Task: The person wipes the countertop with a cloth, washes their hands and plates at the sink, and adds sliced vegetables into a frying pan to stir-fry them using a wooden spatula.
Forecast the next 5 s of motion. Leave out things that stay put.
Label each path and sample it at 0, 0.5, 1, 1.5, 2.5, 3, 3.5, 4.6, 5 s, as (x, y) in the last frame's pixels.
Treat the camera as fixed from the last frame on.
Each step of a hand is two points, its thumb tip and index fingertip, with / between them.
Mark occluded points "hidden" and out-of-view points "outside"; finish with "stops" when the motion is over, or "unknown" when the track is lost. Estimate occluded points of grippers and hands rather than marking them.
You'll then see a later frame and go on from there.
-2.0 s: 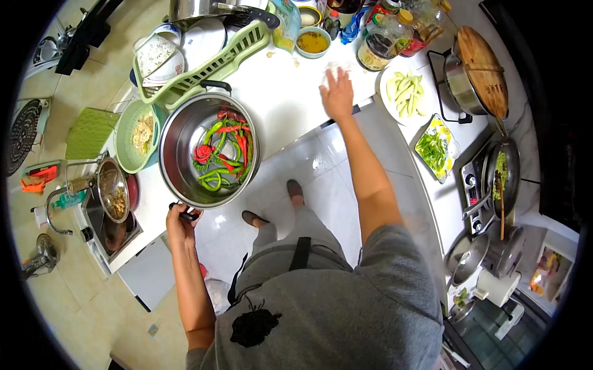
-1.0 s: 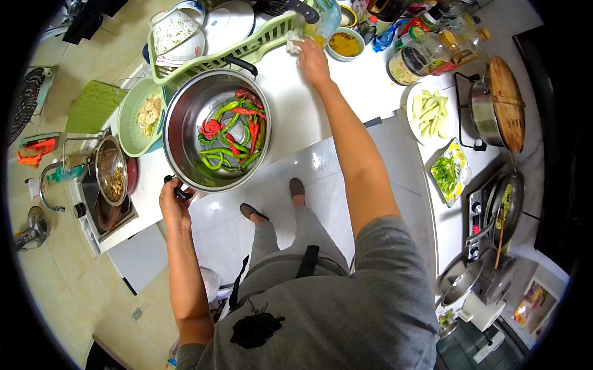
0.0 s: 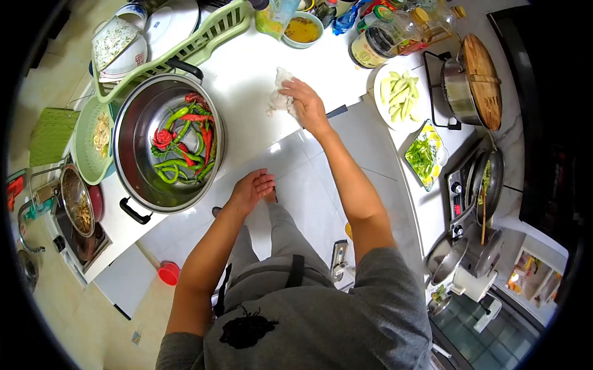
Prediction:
white wiping cloth: (283, 94) (330, 72) (318, 67) (269, 132) (252, 168) (213, 199) (126, 232) (114, 236) (114, 236)
small food scraps: (248, 41) (248, 41) (248, 41) (275, 153) (212, 217) (191, 240) (183, 290) hidden hidden
left hand: (258, 171)/(266, 171) (260, 176)/(269, 177) (279, 149)/(288, 149) (268, 140)/(281, 136) (252, 163)/(261, 158) (191, 225)/(197, 219) (182, 280)/(182, 279) (176, 347)/(176, 339) (171, 334)/(175, 326)
right hand: (298, 97)/(283, 92) (341, 76)/(336, 67) (331, 69)/(321, 58) (280, 129)/(270, 129) (255, 173)/(244, 172) (206, 205)/(192, 205) (135, 251)/(125, 258) (127, 301)/(124, 304) (122, 300)/(120, 301)

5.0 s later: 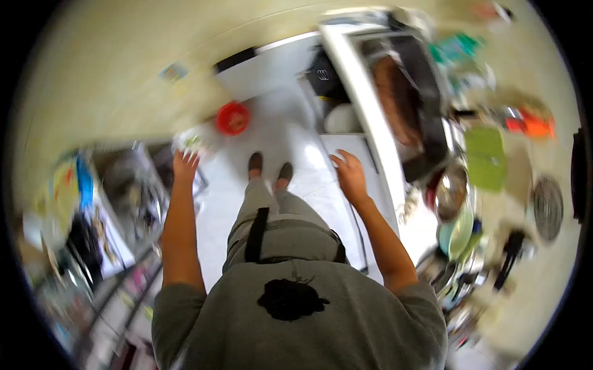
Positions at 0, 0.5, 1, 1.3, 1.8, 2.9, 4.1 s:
faucet lever: hidden (475, 134) (466, 126) (456, 125) (456, 125) (459, 128) (488, 170)
left hand: (175, 148)/(183, 148) (277, 97)/(281, 98) (438, 93)/(432, 100) (453, 93)/(447, 98) (449, 87)/(448, 99) (452, 95)/(452, 98) (452, 201)/(448, 206)
right hand: (339, 167)/(336, 159) (412, 149)/(428, 142) (440, 124)/(454, 119) (440, 122)/(447, 117) (438, 83)/(435, 80) (451, 117)/(451, 119) (456, 207)/(453, 202)

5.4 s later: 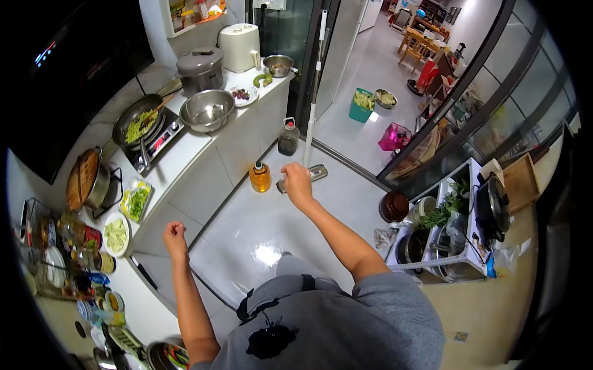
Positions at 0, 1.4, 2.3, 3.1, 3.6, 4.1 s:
wooden spatula: (159, 106) (159, 106) (145, 103) (135, 114) (139, 108) (134, 115)
left hand: (180, 225)/(181, 223) (148, 167)/(150, 168) (143, 163)/(147, 162) (148, 198)/(154, 197) (153, 218)/(153, 218) (142, 240)/(145, 240)
right hand: (284, 175)/(283, 171) (218, 135)/(224, 129) (155, 100)/(155, 100) (144, 109)/(147, 110) (148, 104)/(151, 104) (133, 110)/(138, 111)

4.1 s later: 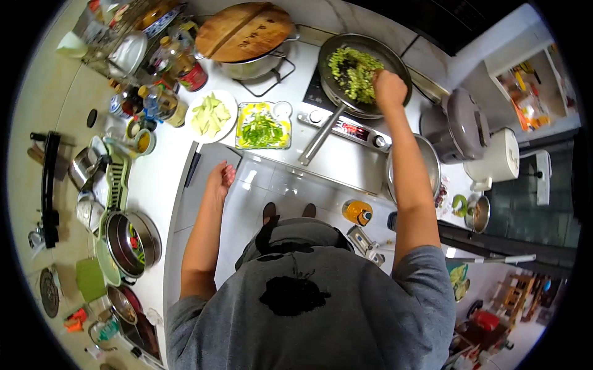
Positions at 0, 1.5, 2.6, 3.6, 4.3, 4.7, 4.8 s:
round white plate: (211, 117) (199, 153) (303, 77) (352, 33) (219, 121) (200, 126) (201, 124)
pale green vegetable slices: (210, 116) (197, 152) (296, 77) (359, 77) stops
wooden spatula: (372, 81) (404, 89) (377, 78) (387, 95) (400, 88) (390, 78) (391, 71)
left hand: (223, 161)/(226, 162) (188, 179)/(187, 173) (269, 82)/(274, 78) (327, 33)/(324, 28) (197, 146)/(197, 146) (188, 149)/(188, 149) (189, 145)/(190, 145)
right hand: (379, 75)/(381, 81) (420, 102)/(417, 99) (385, 93)/(384, 89) (398, 109)/(399, 110) (417, 102)/(418, 104) (401, 90)/(403, 95) (399, 80)/(402, 85)

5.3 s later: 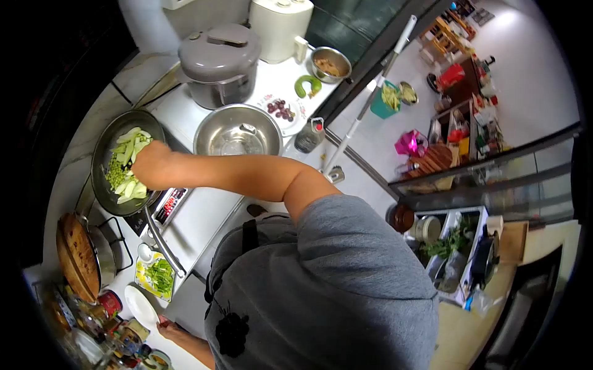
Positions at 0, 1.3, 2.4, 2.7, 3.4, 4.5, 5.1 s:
wooden spatula: hidden (112, 151) (127, 164) (130, 196) (139, 155) (135, 168) (130, 140)
left hand: (163, 329)/(159, 320) (165, 302)/(165, 299) (168, 254)/(156, 245) (164, 256)/(153, 247) stops
right hand: (153, 177)/(153, 174) (123, 147)/(125, 142) (137, 157)/(140, 155) (139, 185)/(145, 182) (149, 145)/(155, 139) (148, 160)/(154, 158) (142, 134)/(141, 134)

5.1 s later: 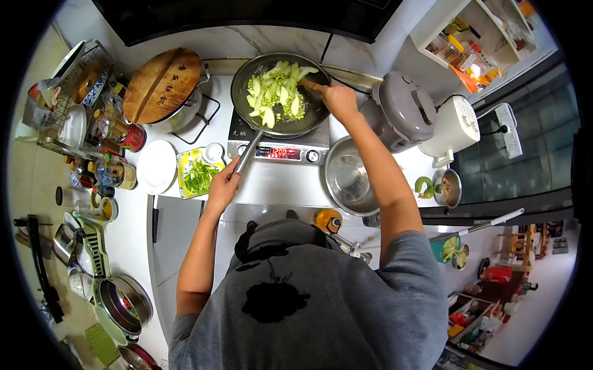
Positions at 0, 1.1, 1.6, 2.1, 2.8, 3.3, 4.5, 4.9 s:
wooden spatula: (312, 86) (304, 94) (290, 80) (300, 94) (300, 99) (293, 88) (322, 101) (296, 84)
right hand: (326, 94)/(324, 93) (317, 100)/(323, 101) (301, 84)/(306, 86) (317, 104)/(315, 99) (318, 107)/(318, 105) (303, 91)/(309, 96) (335, 110)/(340, 111) (307, 84)/(311, 85)

